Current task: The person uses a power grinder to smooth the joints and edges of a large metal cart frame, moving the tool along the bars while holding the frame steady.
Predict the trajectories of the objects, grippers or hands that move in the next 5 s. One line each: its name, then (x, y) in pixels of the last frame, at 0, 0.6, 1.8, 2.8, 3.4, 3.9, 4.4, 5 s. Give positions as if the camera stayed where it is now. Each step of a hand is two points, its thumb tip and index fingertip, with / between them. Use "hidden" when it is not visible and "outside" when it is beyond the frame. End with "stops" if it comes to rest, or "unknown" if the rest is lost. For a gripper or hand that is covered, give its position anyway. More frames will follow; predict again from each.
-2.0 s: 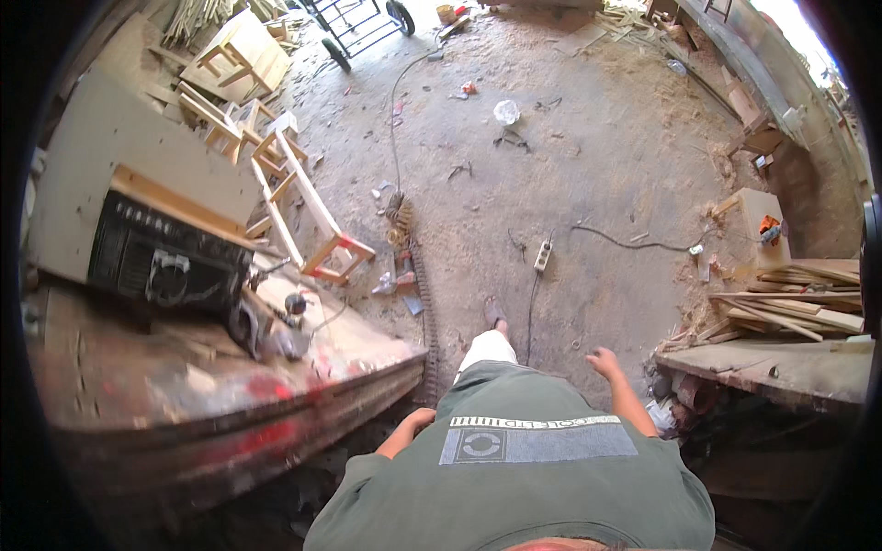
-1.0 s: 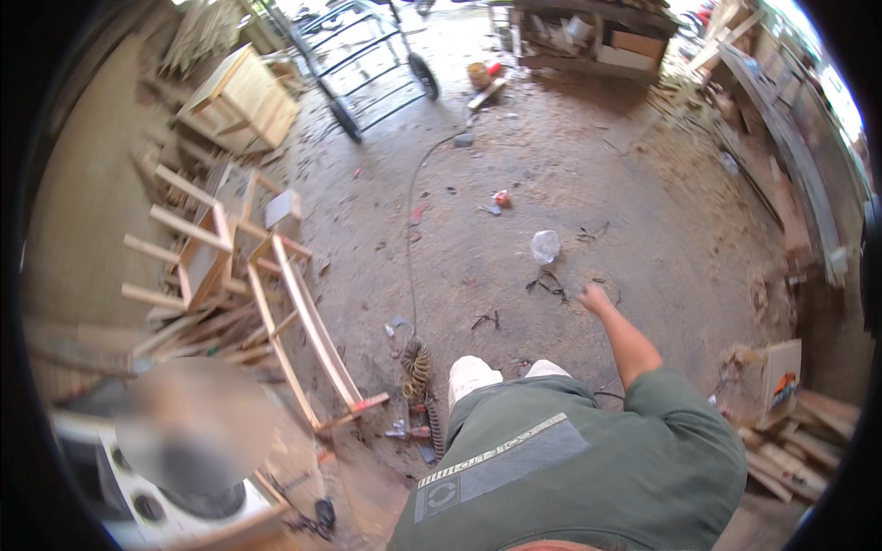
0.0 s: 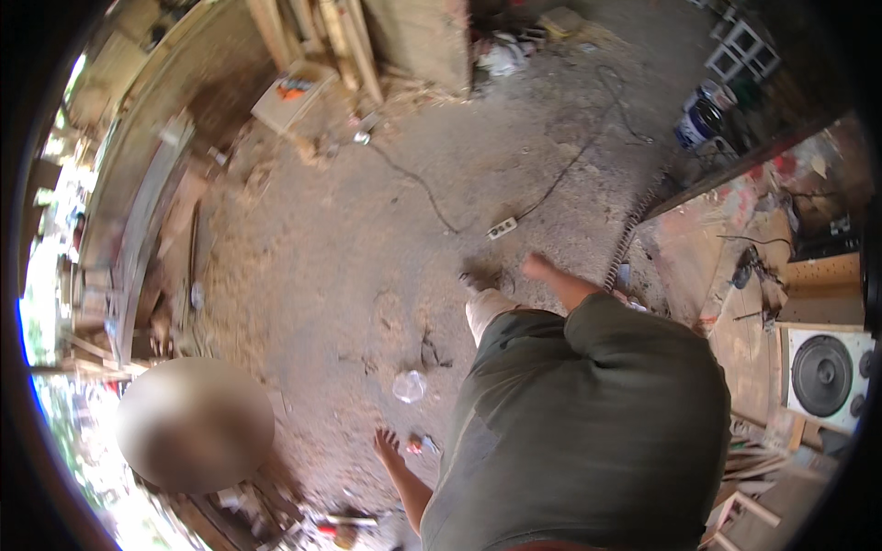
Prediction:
corded angle grinder: (291, 91) (291, 91) (291, 91) hidden (225, 236) (180, 427) outside outside
left hand: (376, 428)/(377, 426) (352, 301)/(358, 310) (277, 227)/(288, 241) (343, 183)/(361, 188) (342, 306)/(356, 302) (381, 348)/(391, 337) (417, 412)/(420, 401) (525, 518)/(524, 510)
right hand: (521, 265)/(527, 266) (484, 181)/(485, 183) (336, 101)/(344, 98) (280, 121)/(285, 124) (229, 237)/(236, 234) (181, 422)/(188, 426) outside outside

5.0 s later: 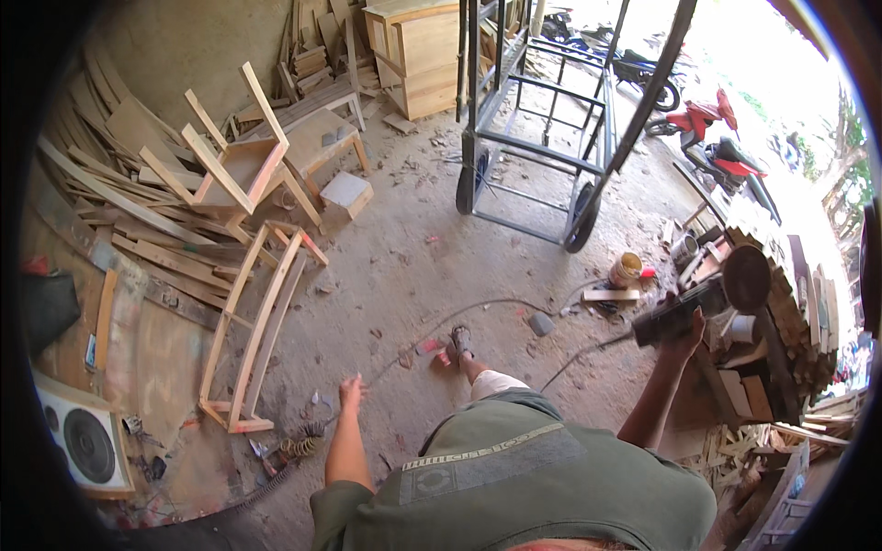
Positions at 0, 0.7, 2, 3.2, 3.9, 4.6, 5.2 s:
corded angle grinder: (696, 306) (419, 114) (424, 3) outside outside outside outside
left hand: (360, 376)/(362, 380) (350, 311)/(352, 320) (350, 116)/(348, 123) (491, 17)/(494, 20) outside (524, 5)/(533, 8) (521, 4)/(530, 6)
right hand: (703, 312)/(689, 287) (430, 124)/(424, 133) (436, 6)/(432, 10) outside/(477, 4) outside outside outside

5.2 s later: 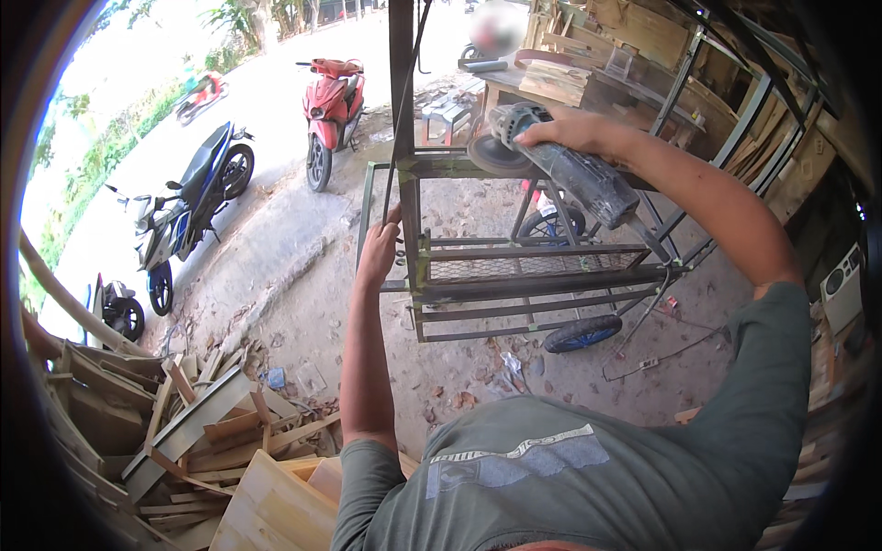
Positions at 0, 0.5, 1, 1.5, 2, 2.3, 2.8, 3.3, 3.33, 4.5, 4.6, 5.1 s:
corded angle grinder: (561, 161) (557, 157) (533, 164) (565, 163) (610, 173) (545, 199) (536, 222) (594, 233) (591, 233) (412, 232) (410, 223) (415, 240)
thin hinged metal rod: (398, 124) (397, 131) (378, 130) (385, 125) (397, 131) (395, 128) (390, 114) (385, 124) (386, 126) (368, 140) (365, 139) (359, 142)
left hand: (395, 230)/(403, 206) (393, 232)/(402, 207) (378, 236)/(390, 219) (384, 234)/(392, 222) (384, 233)/(397, 211) (387, 232)/(400, 209) (384, 232)/(399, 210) (378, 233)/(386, 222) (375, 236)/(383, 228) (338, 279)/(344, 258) stops
right hand: (516, 139)/(526, 133) (512, 137)/(525, 129) (483, 151)/(498, 132) (529, 143)/(540, 135) (580, 151)/(583, 146) (524, 191)/(544, 160) (518, 227)/(545, 193) (575, 244)/(612, 216) (569, 249)/(609, 216) (424, 262)/(418, 204) (424, 257)/(420, 197) (435, 266)/(426, 214)

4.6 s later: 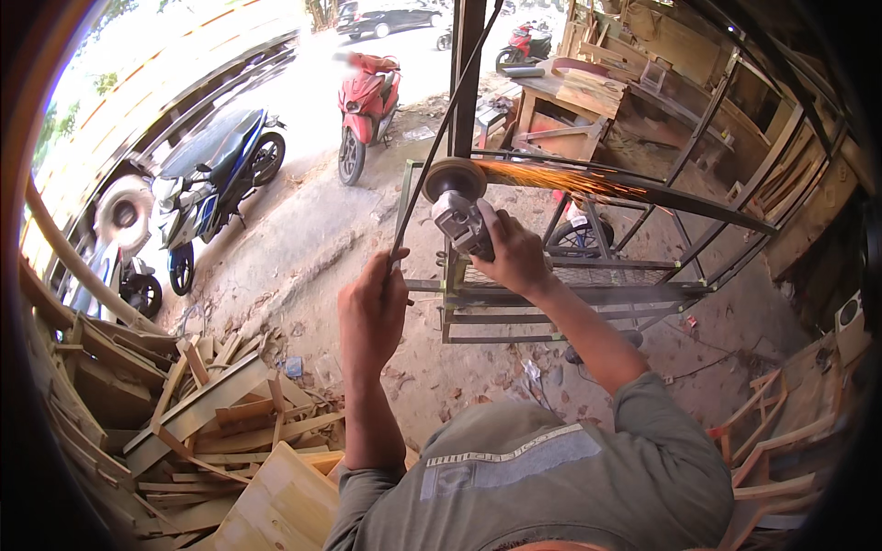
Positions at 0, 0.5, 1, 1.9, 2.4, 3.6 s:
corded angle grinder: (466, 225) (468, 242) (472, 231) (521, 358) (615, 388) (740, 377)
thin hinged metal rod: (438, 138) (436, 139) (434, 141) (454, 180) hidden hidden
left hand: (392, 273)/(401, 252) (394, 273)/(401, 251) (389, 273)/(397, 251) (454, 234)/(444, 210) (446, 238)/(435, 223) (565, 297)/(557, 299)
right hand: (475, 260)/(480, 201) (484, 270)/(483, 218) (479, 269)/(488, 215) (521, 384)/(533, 345) (598, 406)/(630, 394) (740, 372)/(745, 371)

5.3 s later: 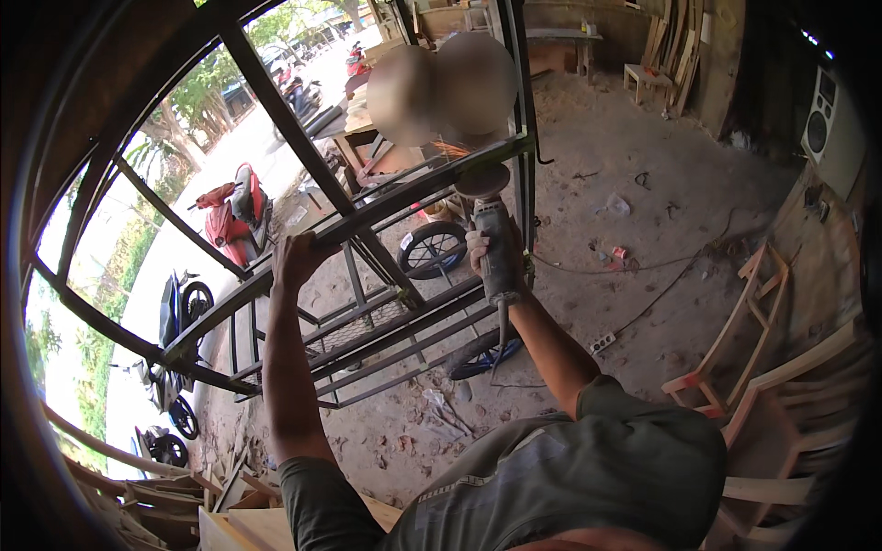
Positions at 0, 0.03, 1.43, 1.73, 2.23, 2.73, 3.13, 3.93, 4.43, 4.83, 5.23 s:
corded angle grinder: (495, 242) (495, 243) (475, 247) (504, 225) (469, 272) (506, 236) (488, 224) (494, 219) (508, 215) (500, 216) (550, 192)
right hand: (515, 216)/(478, 223) (517, 217)/(479, 221) (499, 220)/(457, 223) (526, 205)/(494, 204) (493, 247)/(466, 248) (497, 260)/(518, 226) (491, 248)/(502, 210) (500, 241)/(511, 203) (505, 236)/(519, 202) (503, 238)/(515, 201) (537, 211)/(557, 187)

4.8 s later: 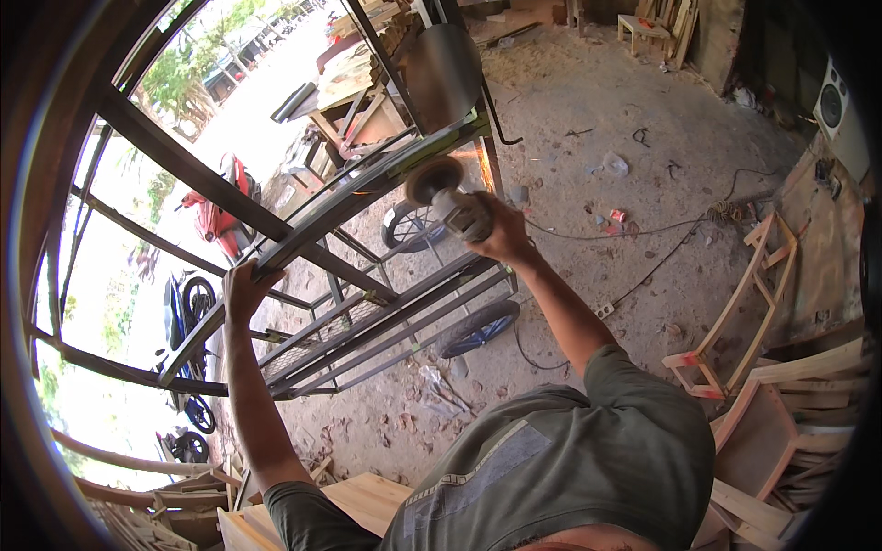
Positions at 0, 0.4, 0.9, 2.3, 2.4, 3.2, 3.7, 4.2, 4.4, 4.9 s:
corded angle grinder: (459, 211) (518, 178) (523, 166) (509, 154) (516, 150) (516, 151) (497, 144) (456, 147) (444, 156) (478, 135)
right hand: (465, 235)/(475, 192) (503, 201)/(526, 170) (509, 188)/(535, 158) (495, 179)/(524, 146) (500, 177)/(528, 145) (503, 176)/(532, 144) (505, 172)/(512, 128) (480, 172)/(467, 123) (473, 175)/(454, 128) (501, 160)/(489, 112)

